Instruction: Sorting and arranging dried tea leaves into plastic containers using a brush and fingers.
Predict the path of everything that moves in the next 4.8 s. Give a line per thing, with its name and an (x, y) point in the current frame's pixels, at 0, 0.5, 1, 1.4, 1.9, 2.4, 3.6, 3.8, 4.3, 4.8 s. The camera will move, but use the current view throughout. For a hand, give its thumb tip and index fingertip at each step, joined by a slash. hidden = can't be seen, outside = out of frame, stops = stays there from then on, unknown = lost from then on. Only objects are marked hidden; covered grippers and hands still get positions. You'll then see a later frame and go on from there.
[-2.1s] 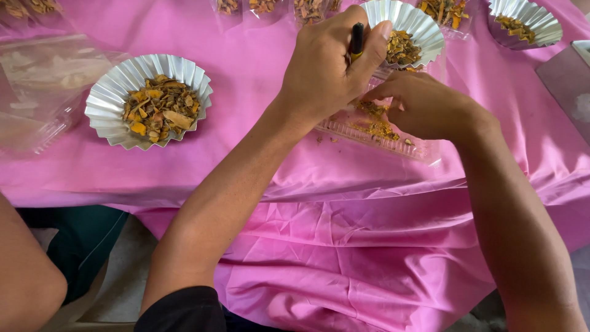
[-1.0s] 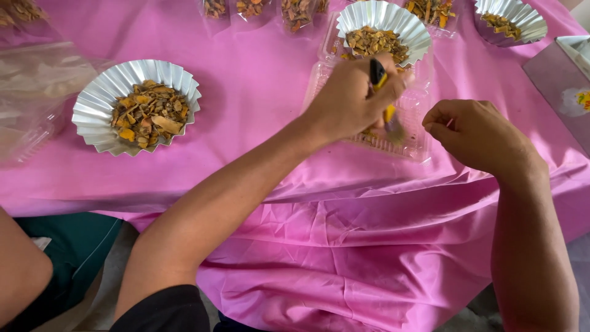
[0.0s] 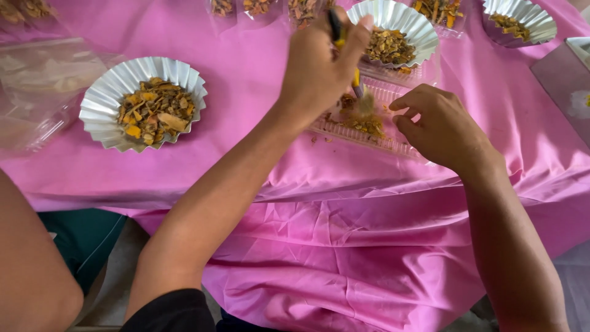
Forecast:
yellow paintbrush with black tip: (349, 65) (365, 90) (339, 66) (329, 66) (328, 63) (323, 55) (314, 49) (312, 45) (304, 39) (310, 48)
left hand: (367, 26)/(351, 55) (381, 48)/(371, 71) (352, 25)/(349, 45) (348, 18)/(334, 53) (345, 9)/(322, 53) (330, 3)/(310, 52) outside/(290, 32) outside/(291, 38) outside/(287, 36) outside/(287, 39)
right hand: (402, 116)/(389, 108) (407, 115)/(392, 111) (404, 117)/(389, 112) (376, 122)/(373, 110) (356, 115)/(367, 115) (357, 108)/(351, 95) (340, 100)/(353, 103) (344, 103)/(355, 100) (404, 37)/(418, 41) (365, 85)/(362, 101)

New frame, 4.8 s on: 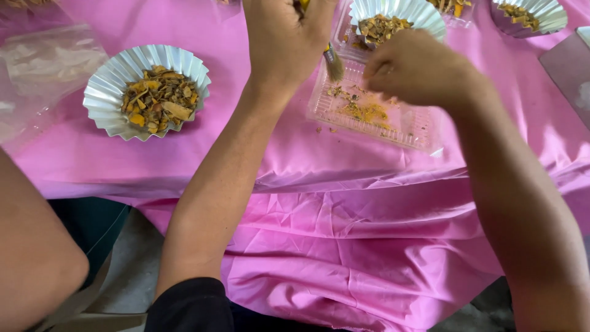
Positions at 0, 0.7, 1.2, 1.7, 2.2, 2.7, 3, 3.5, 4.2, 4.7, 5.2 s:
yellow paintbrush with black tip: (317, 30) (316, 31) (315, 31) (314, 31) (310, 25) (336, 33) (378, 101) (391, 128) (386, 58) (370, 10) (358, 34)
fluted foil cup of dried tea leaves: (396, 18) (396, 18) (396, 18) (396, 18) (396, 18) (396, 18) (396, 18) (399, 16) (462, 40) (394, 95) (391, 94)
left hand: outside/(293, 21) outside/(286, 18) outside/(286, 18) outside/(287, 18) outside/(295, 15) outside/(325, 35) (388, 91)/(387, 96) (378, 100)/(383, 91) (412, 49)/(415, 33) outside (347, 14)/(339, 19)
right hand: (371, 73)/(368, 89) (334, 91)/(362, 88) (342, 91)/(364, 92) (351, 91)/(359, 84) (402, 23)/(405, 33) (467, 8)/(492, 53) (474, 50)/(470, 58) (422, 22)/(451, 39) (495, 40)/(494, 55) (432, 77)/(430, 85) (483, 95)/(472, 101)

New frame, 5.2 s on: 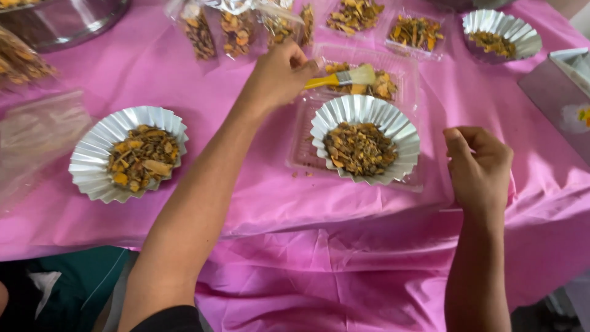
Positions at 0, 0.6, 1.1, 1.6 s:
right hand: (455, 133)/(446, 139) (441, 129)/(442, 151) (449, 129)/(447, 138) outside

